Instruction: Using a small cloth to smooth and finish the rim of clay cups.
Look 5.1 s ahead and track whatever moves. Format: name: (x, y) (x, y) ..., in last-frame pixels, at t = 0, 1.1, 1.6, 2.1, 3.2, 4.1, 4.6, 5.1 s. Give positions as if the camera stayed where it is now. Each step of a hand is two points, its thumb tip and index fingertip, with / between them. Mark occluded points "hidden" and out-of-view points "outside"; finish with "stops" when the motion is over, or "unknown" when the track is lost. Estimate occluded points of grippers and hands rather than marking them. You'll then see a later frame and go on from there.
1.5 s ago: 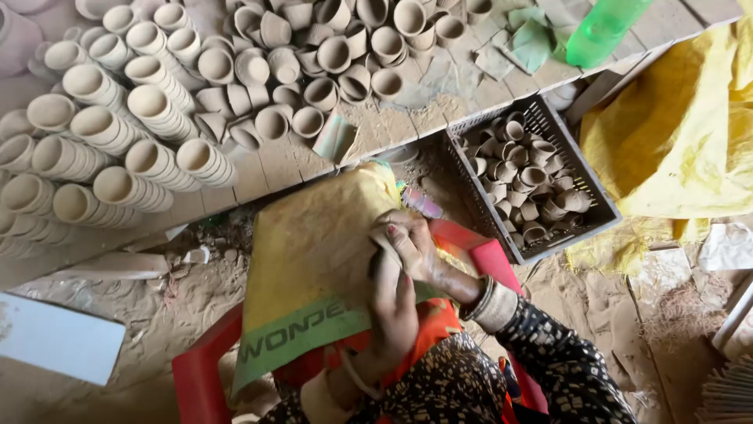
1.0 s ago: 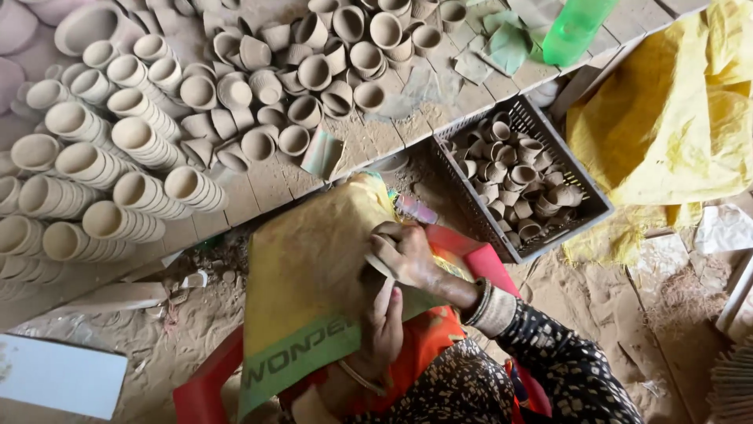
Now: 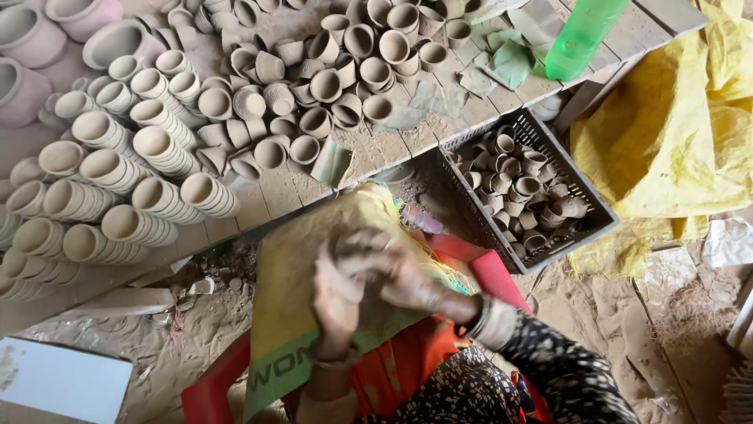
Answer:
small clay cup: (356, 253) (410, 240) (403, 248) (412, 240) (399, 254) (399, 246) (388, 248) (401, 248)
small dusty sanding cloth: (340, 271) (325, 274) (330, 274) (338, 271) (364, 268) (316, 281) (352, 279) (327, 283)
left hand: (314, 277)/(332, 231) (299, 276)/(311, 252) (312, 282)/(316, 262) (341, 284)/(331, 254) (395, 290)/(402, 264) (304, 286)/(305, 268) (348, 277)/(352, 258) (306, 285)/(306, 269)
right hand: (357, 279)/(346, 269) (417, 215)/(385, 228) (412, 222)/(380, 236) (419, 215)/(390, 229) (398, 250)/(387, 239) (414, 219)/(391, 228) (413, 222)/(392, 225) (407, 224)/(377, 242)

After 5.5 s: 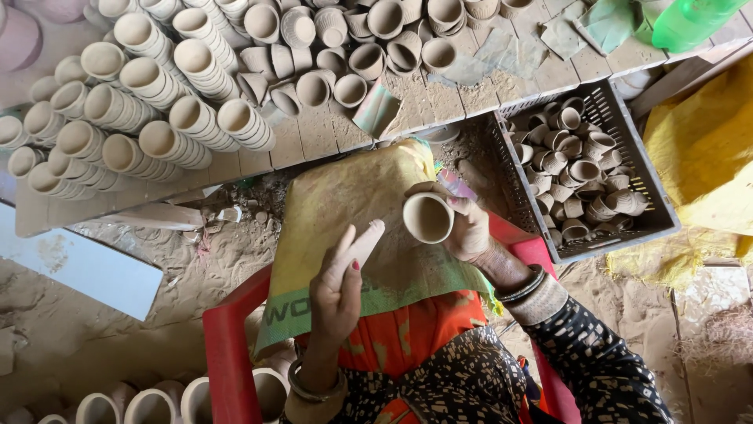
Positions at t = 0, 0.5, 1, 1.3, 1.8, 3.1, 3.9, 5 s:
small clay cup: (428, 217) (435, 224) (426, 225) (429, 227) (433, 216) (408, 220) (431, 220) (429, 225)
small dusty sanding cloth: (356, 252) (372, 237) (406, 236) (407, 241) (396, 250) (377, 250) (367, 249) (412, 237)
left hand: (350, 266)/(345, 231) (406, 265)/(415, 244) (424, 260)/(430, 232) (426, 260)/(434, 238) (394, 243)/(406, 228) (368, 246)/(374, 220) (368, 262)/(363, 229) (424, 262)/(436, 240)
right hand: (454, 197)/(425, 187) (451, 193)/(417, 206) (417, 224)/(412, 210) (417, 219)/(418, 214) (452, 194)/(427, 194) (438, 201)/(408, 190) (453, 190)/(415, 196) (438, 201)/(419, 213)

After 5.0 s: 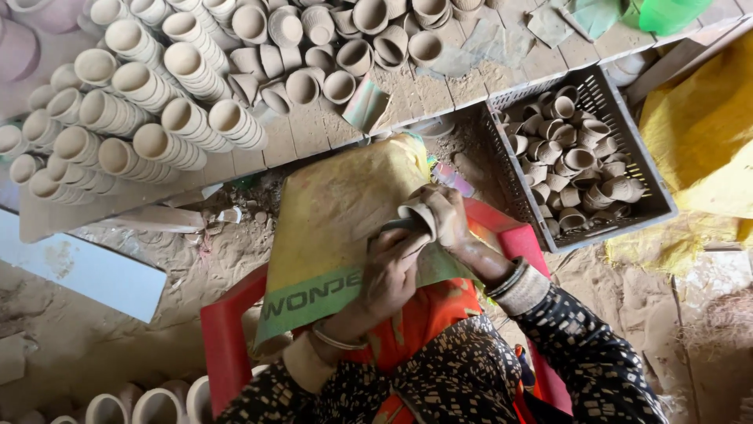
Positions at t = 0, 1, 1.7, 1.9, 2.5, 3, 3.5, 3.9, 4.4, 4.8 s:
small clay cup: (420, 219) (411, 224) (432, 227) (443, 220) (432, 175) (375, 236) (395, 220) (388, 233) (397, 228) (406, 228)
small dusty sanding cloth: (402, 231) (382, 232) (341, 264) (347, 262) (285, 253) (359, 249) (360, 241) (352, 241) (359, 251) (339, 254)
left hand: (415, 255)/(426, 233) (406, 251)/(403, 235) (329, 256)/(334, 243) (330, 254)/(338, 242) (277, 254)/(279, 226) (321, 242)/(329, 222) (336, 235)/(359, 219) (327, 246)/(349, 210) (334, 261)/(355, 225) (342, 264)/(318, 223)
right hand: (428, 194)/(410, 207) (410, 212)/(400, 208) (438, 190)/(409, 215) (436, 187)/(419, 215) (427, 185)/(432, 158) (407, 237)/(398, 219) (394, 249)/(398, 202) (392, 263)/(388, 203) (390, 265)/(399, 202) (427, 238)/(403, 210)

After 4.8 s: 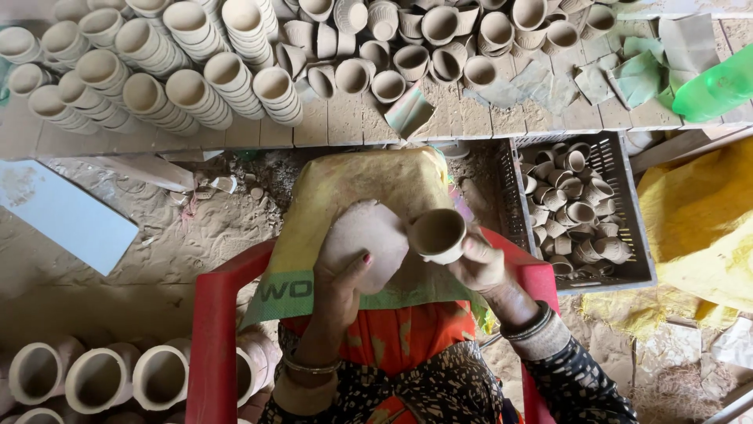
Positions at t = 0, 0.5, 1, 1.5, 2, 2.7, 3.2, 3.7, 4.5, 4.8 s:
small clay cup: (438, 234) (448, 239) (445, 240) (440, 242) (443, 236) (446, 234) (461, 231) (484, 236) (463, 241) (461, 232)
small dusty sanding cloth: (365, 245) (379, 244) (413, 253) (410, 247) (408, 239) (419, 242) (354, 252) (361, 261) (383, 253) (390, 263)
left hand: (369, 255)/(348, 208) (369, 264)/(388, 241) (431, 284)/(444, 250) (422, 279)/(443, 250) (427, 273)/(440, 246) (426, 271)/(448, 247) (352, 259)/(359, 239) (359, 267)/(367, 244) (374, 277)/(387, 240) (391, 273)/(396, 235)
right hand: (461, 249)/(435, 216) (477, 204)/(434, 214) (462, 208)/(434, 222) (449, 213)/(431, 225) (444, 216)/(435, 215) (458, 208)/(436, 219) (480, 204)/(448, 207) (486, 204)/(459, 225) (483, 214)/(440, 220) (483, 209)/(444, 208)

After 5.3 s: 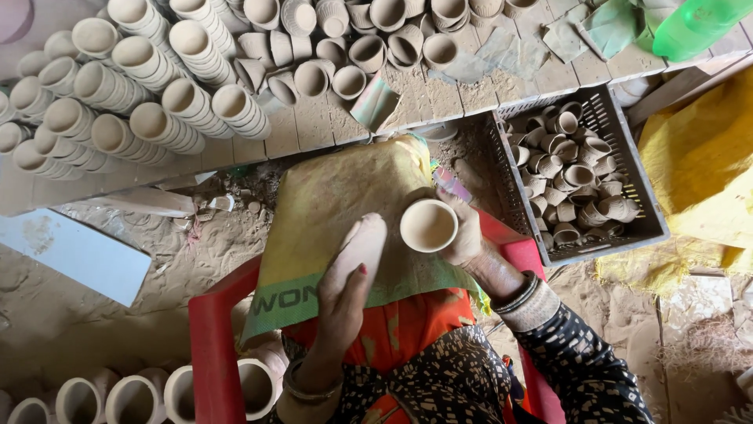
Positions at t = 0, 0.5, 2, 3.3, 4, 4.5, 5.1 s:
small clay cup: (428, 225) (432, 234) (419, 231) (450, 237) (425, 231) (427, 237) (418, 237)
small dusty sanding cloth: (361, 256) (364, 260) (388, 245) (330, 264) (344, 271) (366, 244) (393, 244)
left hand: (363, 269)/(365, 234) (384, 293)/(394, 262) (413, 280)/(424, 248) (327, 289)/(332, 243) (328, 272)/(337, 250) (397, 271)/(402, 247) (412, 275)/(425, 256)
right hand: (447, 189)/(414, 204) (447, 215)/(417, 213) (428, 218)/(409, 220) (457, 204)/(427, 223) (436, 201)/(417, 209) (439, 203)/(408, 214) (422, 226)/(403, 228)

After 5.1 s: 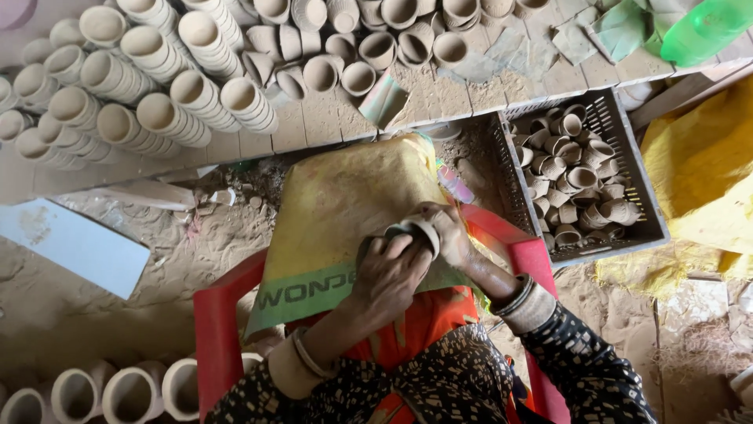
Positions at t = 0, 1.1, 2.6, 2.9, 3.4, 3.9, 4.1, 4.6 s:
small clay cup: (421, 234) (425, 225) (453, 236) (458, 222) (417, 206) (383, 237) stops
small dusty sanding cloth: (397, 240) (400, 235) (333, 234) (336, 238) (366, 241) (352, 236) stops
left hand: (415, 272)/(428, 253) (422, 264)/(435, 247) (338, 259)/(344, 225) (339, 250)/(342, 233) (354, 231)/(357, 205) (341, 227)/(344, 199) stops
right hand: (425, 223)/(406, 225) (429, 217)/(414, 217) (449, 197)/(421, 223) (453, 196)/(425, 225) (439, 188)/(410, 188) (404, 228)/(398, 233) stops

